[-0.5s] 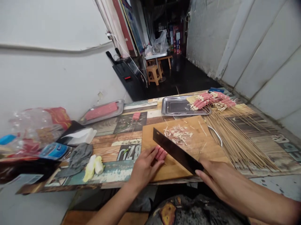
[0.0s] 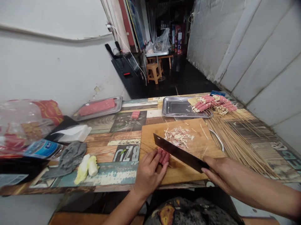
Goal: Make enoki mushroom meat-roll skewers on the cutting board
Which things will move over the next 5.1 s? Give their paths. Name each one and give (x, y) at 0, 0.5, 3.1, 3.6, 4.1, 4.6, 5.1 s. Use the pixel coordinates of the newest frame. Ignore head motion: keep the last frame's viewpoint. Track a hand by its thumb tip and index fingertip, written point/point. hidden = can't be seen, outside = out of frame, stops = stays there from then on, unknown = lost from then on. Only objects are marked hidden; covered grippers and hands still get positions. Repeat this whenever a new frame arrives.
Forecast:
black cleaver: (179, 153) (179, 152) hidden hidden hidden (197, 150) (192, 149)
enoki meat-roll skewers: (163, 156) (163, 156) (134, 114) stops
enoki meat-roll skewers: hidden hidden (218, 98) (211, 106) (200, 117) (181, 164) (181, 162)
left hand: (165, 162)/(165, 152) (165, 162)/(164, 155) (228, 98)/(220, 106) unknown
right hand: (204, 169)/(207, 175) (200, 163)/(201, 168) unknown

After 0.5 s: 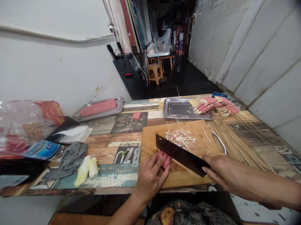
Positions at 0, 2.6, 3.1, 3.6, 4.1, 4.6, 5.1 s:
black cleaver: (181, 155) hidden hidden hidden (200, 154) (194, 153) (192, 156)
enoki meat-roll skewers: (165, 159) (135, 115) stops
enoki meat-roll skewers: hidden (221, 100) (213, 108) (202, 120) (183, 167) stops
left hand: (166, 165)/(166, 158) (230, 99)/(223, 108) unknown

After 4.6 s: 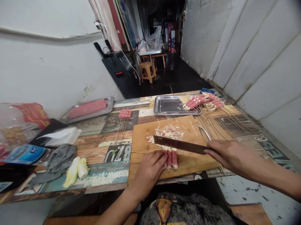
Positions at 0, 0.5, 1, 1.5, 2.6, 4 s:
black cleaver: (180, 145) (178, 148) (178, 147) (172, 135) (173, 137) (155, 140)
enoki meat-roll skewers: (170, 157) (170, 158) (170, 157) (170, 158) (139, 149) (138, 149)
left hand: (164, 166)/(168, 157) (167, 169)/(170, 160) (166, 169)/(170, 160) (166, 170)/(168, 156) (144, 163)/(131, 151) (144, 149)/(143, 143)
right hand: (206, 150)/(213, 155) (206, 152)/(214, 155) (201, 148)/(211, 151) (192, 142)/(198, 144) (193, 146)/(198, 151) (173, 144)/(174, 148)

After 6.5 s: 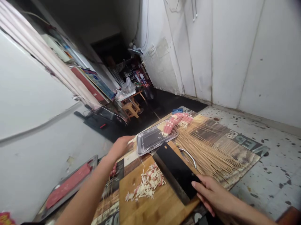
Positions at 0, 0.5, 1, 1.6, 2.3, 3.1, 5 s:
black cleaver: (174, 172) (219, 153) (223, 153) (192, 165) (146, 185) (151, 191) (155, 162)
enoki meat-roll skewers: (168, 127) (173, 122) (160, 136) (135, 164) (141, 208) (141, 211) (141, 204)
left hand: (133, 143)/(137, 139) (172, 133)/(175, 127) unknown
right hand: (190, 181)/(196, 190) (237, 171)/(244, 188) (241, 175)/(250, 191) (207, 184)/(221, 199) (165, 187)/(172, 189) (168, 191)/(177, 195) (176, 170)/(184, 174)

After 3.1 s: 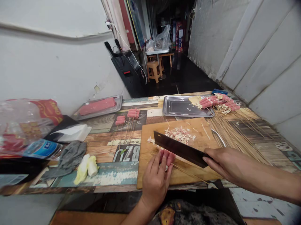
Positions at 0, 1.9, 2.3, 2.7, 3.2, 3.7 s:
black cleaver: (180, 149) (201, 128) (203, 136) (185, 157) (187, 160) (188, 159)
enoki meat-roll skewers: (167, 157) (166, 152) (167, 159) (169, 166) stops
left hand: (169, 166)/(172, 153) (173, 158)/(172, 157) unknown
right hand: (203, 158)/(209, 165) (227, 147)/(231, 155) (229, 155)/(231, 163) (214, 173)/(217, 180) (216, 176)/(222, 184) (214, 170)/(224, 181)

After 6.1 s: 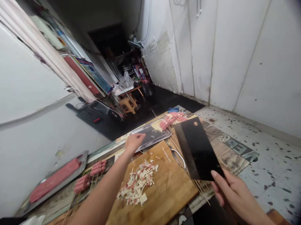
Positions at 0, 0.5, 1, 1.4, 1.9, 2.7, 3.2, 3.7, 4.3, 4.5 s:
black cleaver: (198, 150) (223, 150) (217, 156) (170, 168) (142, 196) (142, 192) (145, 197) (145, 188) (145, 176) (146, 172)
enoki meat-roll skewers: (165, 124) (160, 128) (154, 133) (137, 202) (127, 220) (131, 217) (131, 218) (131, 218) outside (110, 218)
right hand: (211, 174)/(216, 190) (238, 176)/(243, 195) (234, 186)/(241, 206) (190, 195)/(205, 210) (163, 202)/(175, 205) (161, 195)/(173, 198) (163, 196)/(176, 198) unknown

